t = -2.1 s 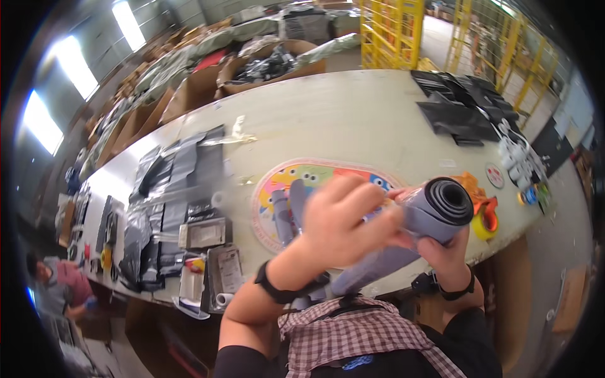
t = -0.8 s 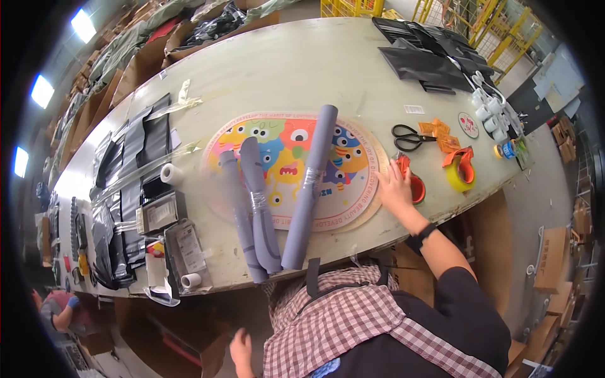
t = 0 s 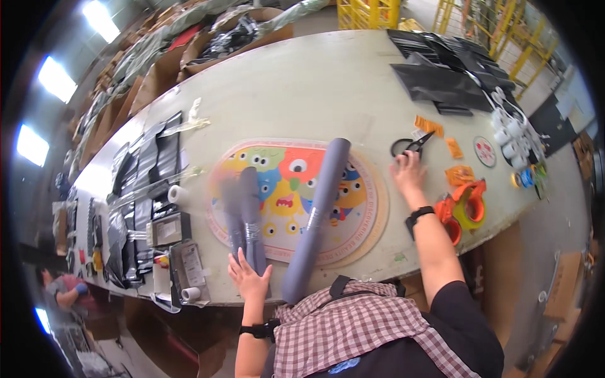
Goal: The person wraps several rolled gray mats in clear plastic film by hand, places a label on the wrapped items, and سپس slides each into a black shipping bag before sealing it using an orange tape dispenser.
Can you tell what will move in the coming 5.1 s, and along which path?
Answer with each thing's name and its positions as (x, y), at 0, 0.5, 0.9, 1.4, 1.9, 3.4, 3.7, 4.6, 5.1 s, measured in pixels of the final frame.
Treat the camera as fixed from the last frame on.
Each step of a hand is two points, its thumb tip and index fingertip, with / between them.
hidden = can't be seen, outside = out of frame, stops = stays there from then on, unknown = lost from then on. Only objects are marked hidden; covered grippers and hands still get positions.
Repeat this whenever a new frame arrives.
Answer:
large gray mat with black backing: (319, 215) (326, 218) (323, 220) (354, 209) (328, 213) stops
gray patterned mat with black backing: (233, 222) (232, 222) (225, 216) (237, 227) (263, 235) (260, 231) (261, 234) (240, 259) (240, 259)
gray patterned mat with black backing: (251, 222) (249, 230) (242, 232) (250, 238) (284, 261) (291, 270) (291, 270) (289, 274) (293, 276)
clear plastic film strip: (251, 230) (248, 233) (247, 236) (246, 240) (281, 260) (291, 270) stops
clear plastic film strip: (317, 215) (323, 222) (330, 219) (347, 215) (364, 210) stops
left hand: (270, 265)/(240, 245) (261, 264)/(238, 234) (254, 257)/(232, 221) (258, 261)/(227, 225) (259, 235)/(256, 229) (259, 230)/(255, 227) (253, 225)/(250, 223) (118, 277)/(108, 263) (283, 297)/(278, 270)
right hand: (391, 165)/(402, 155) (337, 214)/(320, 208) (338, 232)/(342, 205) (354, 224)/(358, 202) (289, 245)/(287, 234) (260, 218)/(260, 216) (262, 231)/(260, 225) (313, 269)/(296, 259) (302, 272)/(297, 269)

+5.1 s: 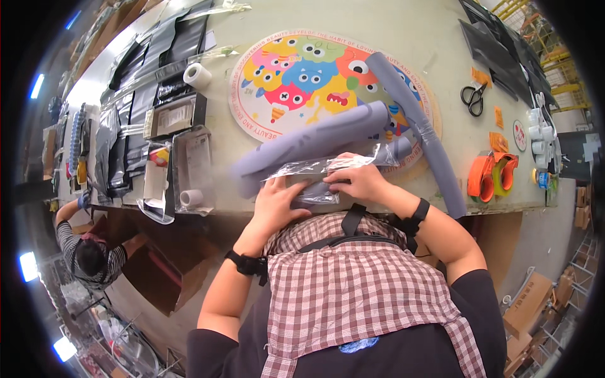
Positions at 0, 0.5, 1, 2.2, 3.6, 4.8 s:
large gray mat with black backing: (424, 129) (424, 129) (424, 129) (424, 129) (424, 129) (435, 137)
gray patterned mat with black backing: (326, 186) (335, 184) (333, 182) (306, 182) (306, 182) (273, 144)
clear plastic film strip: (321, 175) (326, 184) (334, 179) (325, 142) (426, 132) (507, 233)
left hand: (308, 210)/(309, 176) (305, 206)/(308, 181) (306, 204)/(306, 181) (311, 147)/(317, 128) (453, 220)/(476, 142) (217, 131)/(216, 115)
right hand: (337, 185)/(332, 180) (334, 196)/(325, 172) (351, 191)/(342, 187) (351, 175)/(344, 140) (410, 168)/(422, 140) (424, 162)/(443, 140)

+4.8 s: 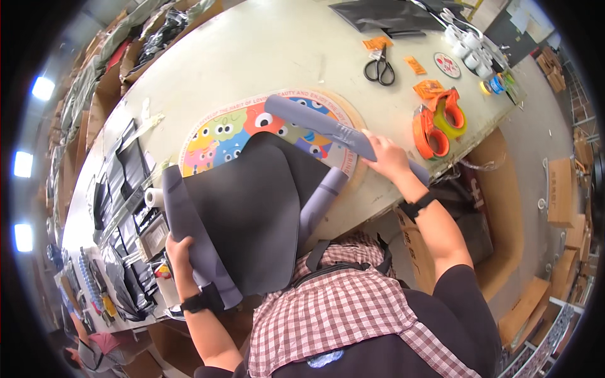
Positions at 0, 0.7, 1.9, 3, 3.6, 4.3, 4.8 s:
large gray mat with black backing: (350, 138) (378, 89) stops
gray patterned mat with black backing: (236, 222) (234, 198) (233, 179) (207, 167) (296, 148) (305, 148) (310, 153)
clear plastic film strip: (346, 135) (383, 90) stops
left hand: (189, 236)/(182, 224) (192, 198)/(198, 191) (181, 200)/(188, 202) (135, 195)/(123, 175) (216, 155)/(210, 147) (286, 181)/(274, 147) (294, 206)/(299, 182)
right hand: (366, 157)/(369, 128) (314, 158)/(322, 153) (339, 130)/(340, 127) (243, 112)/(257, 96) (383, 147)/(395, 141) (387, 141)/(390, 134) (387, 145)/(393, 136)

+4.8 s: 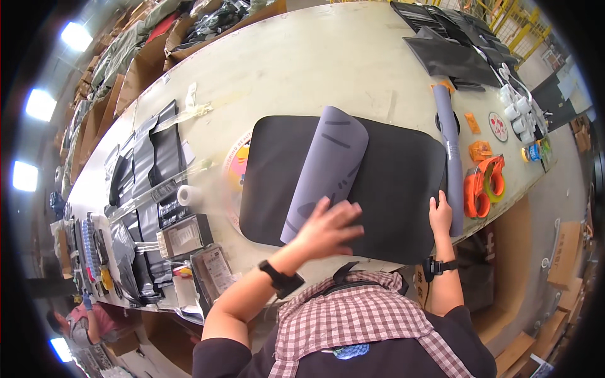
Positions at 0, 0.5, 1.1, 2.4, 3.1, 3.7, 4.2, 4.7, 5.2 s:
gray patterned mat with black backing: (279, 175) (279, 175) (279, 175) (279, 175) (279, 175) hidden hidden (260, 197) (257, 193)
gray patterned mat with black backing: (359, 184) (359, 187) (359, 187) (339, 184) (348, 187) (378, 193) (376, 206) (389, 215) (407, 273)
oval cartoon monster mat: (237, 165) (237, 165) (237, 165) (237, 165) (229, 154) (256, 128) (194, 48) (405, 142) (354, 189)
beige oval mat with black backing: hidden hidden hidden hidden hidden (255, 235) (340, 259) (367, 265) (380, 268)
left hand: (341, 238)/(352, 218) (275, 189)/(273, 171) (288, 233)/(304, 214) (255, 223)/(250, 218) (239, 171)/(238, 169) (179, 92)/(183, 85) unknown
right hand: (433, 195)/(440, 188) (431, 196)/(440, 185) (425, 196)/(438, 177) (434, 177)/(440, 169) (437, 173)/(435, 163) (458, 199)/(444, 196) (435, 211)/(426, 209) (433, 214)/(424, 211) (426, 222)/(426, 218)

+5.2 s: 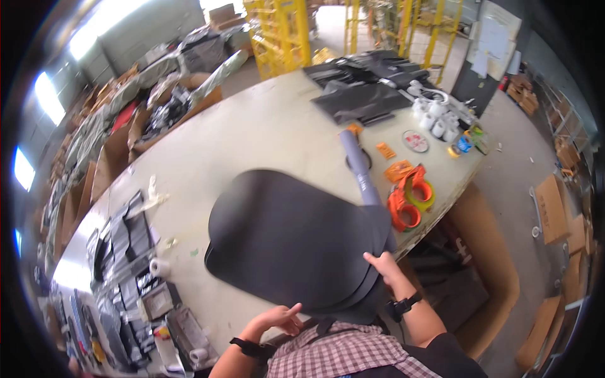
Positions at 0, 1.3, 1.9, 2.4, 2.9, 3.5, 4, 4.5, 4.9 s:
large gray mat with black backing: (362, 180) (362, 180) (362, 180) (370, 189) (265, 262) (271, 283) (277, 285) (271, 282) (266, 270)
gray patterned mat with black backing: (213, 260) (198, 265) (187, 208) (190, 212) stops
gray patterned mat with black backing: (364, 302) (293, 336) (294, 287) (279, 305) stops
oval cartoon monster mat: (288, 241) (265, 261) (251, 218) (252, 223) stops
beige oval mat with black backing: (336, 304) (281, 331) (253, 290) (262, 286) stops
clear plastic film strip: (363, 183) (363, 183) (363, 183) (369, 187) (267, 260) (272, 282) (284, 279) (279, 277) (278, 265)
left hand: (303, 301)/(305, 320) (240, 303)/(232, 298) (214, 257)/(207, 252) (219, 273)/(208, 270) (268, 278)/(253, 254) (272, 295)/(258, 278) (278, 300)/(265, 280) (273, 293)/(260, 272) (262, 283)/(251, 261)
right hand: (367, 252)/(370, 249) (312, 249)/(317, 238) (303, 190)/(307, 177) (367, 200)/(378, 173) (290, 270)/(271, 243) (278, 288)/(268, 267) (297, 299)/(290, 294) (282, 285)/(275, 279) (281, 281)/(283, 281)

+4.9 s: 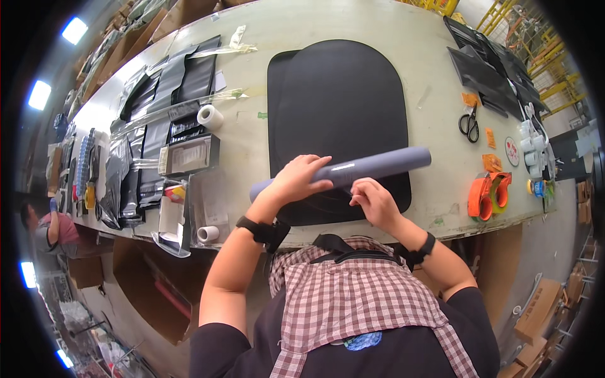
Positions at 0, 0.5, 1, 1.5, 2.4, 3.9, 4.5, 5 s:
large gray mat with black backing: (342, 172) (333, 153) (313, 144) (325, 129) (441, 97) (463, 112) stops
oval cartoon monster mat: (340, 113) (340, 113) (340, 113) (340, 113) (340, 113) (348, 120) (354, 101) (351, 110)
beige oval mat with black backing: (376, 190) (376, 190) (376, 190) (376, 190) (376, 190) (376, 190) (376, 190) (349, 200)
clear plastic film strip: (346, 174) (421, 232) (447, 306) hidden hidden hidden hidden hidden
left hand: (328, 183)/(328, 155) (346, 146)/(325, 123) (306, 131)/(299, 109) (317, 106)/(318, 96) (376, 160)/(384, 137) (303, 131)/(285, 131) (306, 113)/(311, 112) (314, 112)/(317, 105)
right hand: (356, 192)/(357, 193) (505, 311)/(502, 310) (367, 339)/(370, 340) (437, 232)/(436, 228) (475, 103)/(490, 83) (411, 132)/(421, 127) (421, 146)/(421, 164) (417, 136)/(410, 135)

